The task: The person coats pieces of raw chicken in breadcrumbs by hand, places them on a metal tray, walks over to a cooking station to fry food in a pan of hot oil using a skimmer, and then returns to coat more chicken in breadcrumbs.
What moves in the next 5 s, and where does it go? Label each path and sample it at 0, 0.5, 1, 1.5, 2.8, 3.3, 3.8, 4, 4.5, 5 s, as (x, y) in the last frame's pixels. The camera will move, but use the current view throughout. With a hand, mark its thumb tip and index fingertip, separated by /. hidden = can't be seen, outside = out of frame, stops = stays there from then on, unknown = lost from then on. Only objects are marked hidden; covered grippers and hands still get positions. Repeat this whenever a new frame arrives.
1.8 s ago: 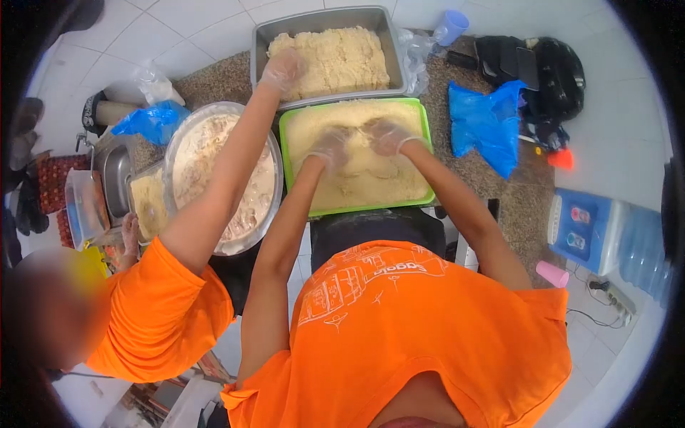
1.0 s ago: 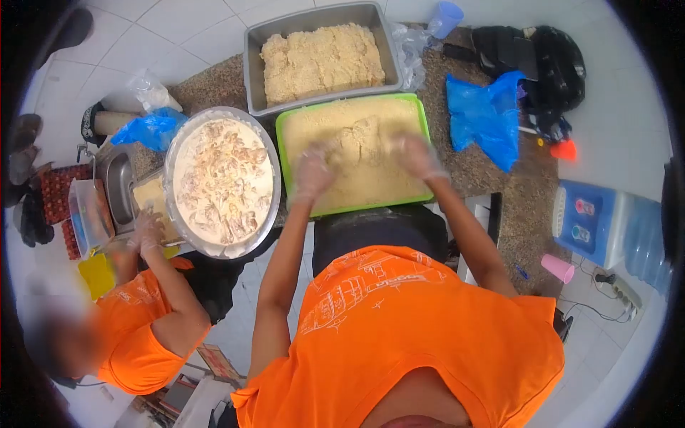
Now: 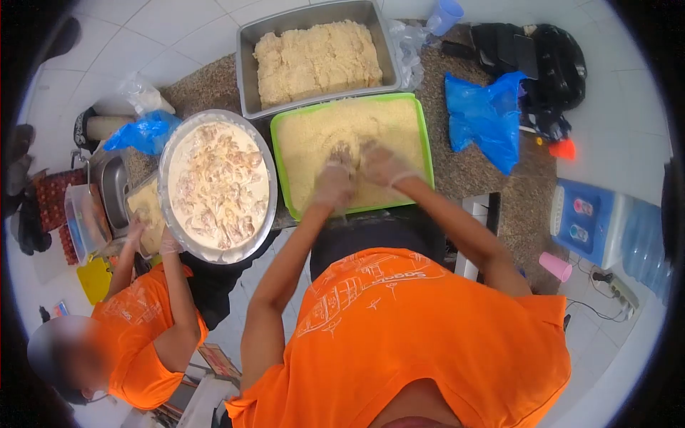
chicken piece: (342, 148) (342, 152) (345, 142) (352, 154) (321, 75) hidden hidden hidden hidden hidden
chicken piece: (365, 143) (366, 149) (369, 134) (381, 150) (335, 71) hidden hidden hidden hidden hidden
left hand: (350, 168)/(348, 148) (349, 179)/(343, 152) (337, 140)/(334, 135) (345, 166)/(344, 146) (322, 80)/(317, 71) (353, 135)/(353, 129) (247, 209)/(238, 199) (227, 199)/(216, 192) (236, 186)/(229, 186) (230, 188)/(223, 186)
right hand: (360, 161)/(363, 155) (369, 168)/(368, 161) (371, 128)/(373, 116) (389, 161)/(383, 138) (335, 69)/(333, 58) (370, 131)/(366, 121) (257, 164)/(247, 155) (227, 162)/(216, 151) (234, 162)/(225, 156) (234, 169)/(227, 162)

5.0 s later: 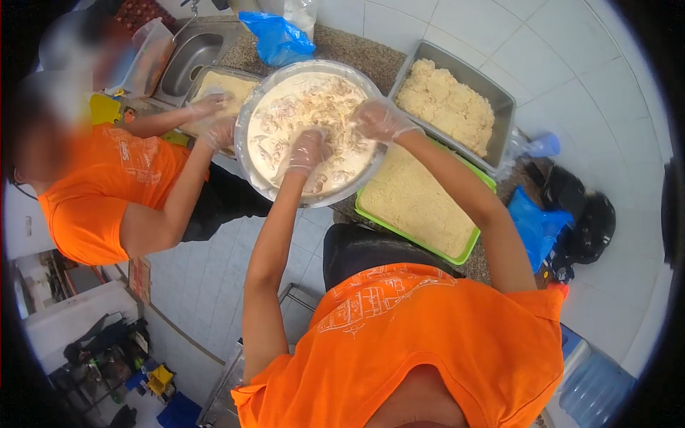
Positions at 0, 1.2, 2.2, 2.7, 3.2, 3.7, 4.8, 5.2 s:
chicken piece: hidden (432, 188) (430, 172) (430, 176) hidden hidden (434, 172) (426, 179)
chicken piece: hidden (443, 196) (444, 180) (444, 185) hidden hidden (447, 182) (445, 191)
left hand: (330, 143)/(323, 136) (429, 174)/(425, 164) (429, 195)/(430, 183) (424, 216)/(413, 207) (399, 175)/(394, 166) (420, 182)/(414, 167) (440, 189)/(443, 165) (400, 212)/(394, 194)
right hand: (358, 132)/(354, 122) (451, 180)/(445, 171) (433, 192)/(440, 174) (446, 225)/(453, 221) (415, 174)/(419, 162) (428, 186)/(429, 168) (451, 195)/(456, 176) (449, 231)/(456, 219)

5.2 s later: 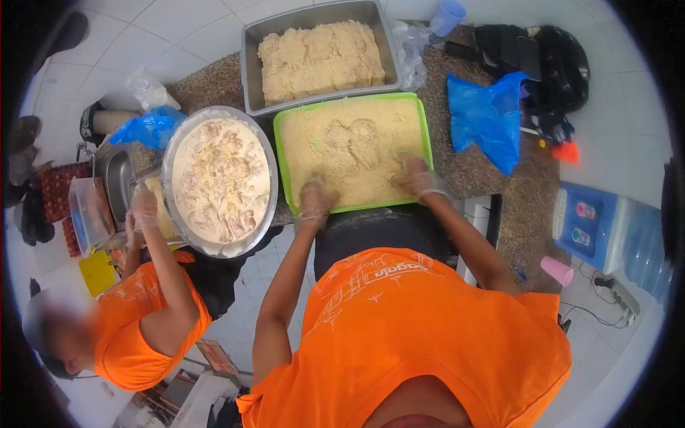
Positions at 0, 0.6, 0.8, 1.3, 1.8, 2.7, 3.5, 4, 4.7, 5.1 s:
chicken piece: (338, 143) (341, 132) (339, 133) (340, 146) (350, 98) (357, 68) hidden hidden hidden hidden
chicken piece: (365, 140) (363, 129) (361, 130) (371, 143) (380, 93) (370, 60) hidden hidden hidden hidden
chicken piece: hidden hidden hidden hidden hidden hidden hidden hidden (187, 207) (208, 186)
chicken piece: hidden hidden hidden hidden hidden hidden hidden hidden (192, 176) (218, 165)
left hand: (335, 191)/(319, 179) (354, 151)/(349, 127) (351, 150)/(347, 125) (331, 150)/(330, 139) (348, 107)/(350, 91) (359, 74)/(359, 67) (227, 208)/(222, 201) (217, 200)/(217, 200) (186, 214)/(182, 212) (209, 195)/(202, 185)
right hand: (395, 176)/(396, 158) (356, 150)/(354, 128) (355, 149)/(353, 128) (383, 145)/(374, 128) (392, 93)/(383, 84) (372, 60)/(369, 57) (236, 171)/(232, 168) (236, 172)/(231, 168) (199, 178)/(202, 159) (233, 159)/(231, 145)

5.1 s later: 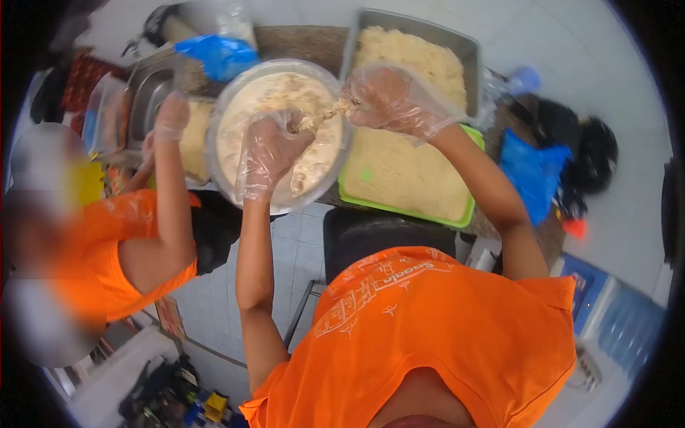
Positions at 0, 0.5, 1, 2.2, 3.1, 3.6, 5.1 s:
chicken piece: (307, 123) (412, 158) (414, 155) (412, 145) (423, 151) (408, 152) (412, 156)
chicken piece: (340, 107) (433, 164) (433, 158) (431, 152) (436, 153) (433, 155) (437, 160)
left hand: (309, 132)/(301, 120) (415, 148)/(416, 134) (408, 183)/(392, 164) (416, 168)/(420, 148) (416, 161)/(426, 145) (412, 191)/(402, 185) (405, 159)/(402, 143)
right hand: (360, 110)/(363, 97) (438, 151)/(434, 138) (443, 179)/(452, 160) (425, 163)/(431, 145) (444, 168)/(444, 147) (421, 193)/(436, 186) (444, 172)/(444, 153)

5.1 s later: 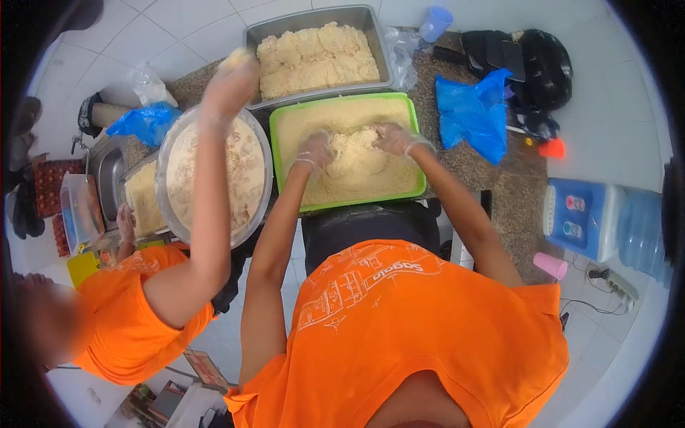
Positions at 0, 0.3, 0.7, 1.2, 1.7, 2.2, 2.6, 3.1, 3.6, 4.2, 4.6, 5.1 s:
chicken piece: (341, 146) (348, 146) (353, 111) (274, 59) (267, 79) hidden hidden hidden hidden hidden hidden hidden
chicken piece: (367, 139) (376, 138) (380, 109) (298, 52) (300, 69) hidden hidden hidden hidden hidden hidden hidden
chicken piece: hidden hidden hidden hidden hidden hidden hidden hidden (176, 173) (211, 162) (343, 146) (336, 142)
chicken piece: hidden hidden hidden hidden hidden hidden hidden hidden (173, 154) (226, 136) (368, 143) (366, 132)
left hand: (334, 151)/(327, 137) (341, 159)/(339, 137) (345, 122)/(347, 99) (264, 65)/(270, 47) (266, 68)/(270, 65) (315, 122)/(315, 118) (216, 201)/(212, 189) (178, 176)/(177, 172) (164, 179)/(162, 180) (203, 163)/(196, 157) (327, 134)/(322, 126) (349, 183)/(332, 172)
right hand: (376, 148)/(372, 129) (388, 150)/(386, 126) (390, 121)/(386, 99) (306, 55)/(304, 44) (298, 68)/(298, 66) (334, 111)/(330, 108) (217, 154)/(210, 150) (199, 153)/(198, 144) (178, 157)/(181, 144) (236, 134)/(234, 118) (362, 129)/(362, 121) (386, 169)/(395, 139)

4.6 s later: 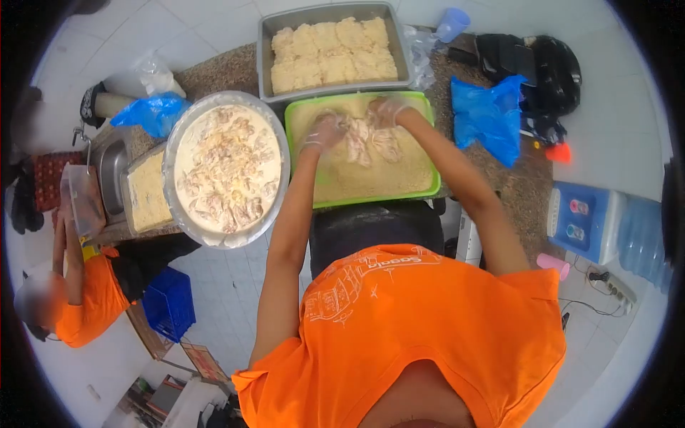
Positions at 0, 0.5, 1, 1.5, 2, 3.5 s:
left hand: (345, 129)/(339, 121) (365, 180)/(348, 168) (375, 178)/(358, 176) (336, 155)/(331, 152) (328, 143)/(321, 137) (359, 186)/(349, 174)
right hand: (380, 126)/(379, 118) (402, 167)/(411, 138) (399, 165)/(409, 149) (349, 133)/(350, 121) (335, 139)/(328, 123) (398, 177)/(404, 168)

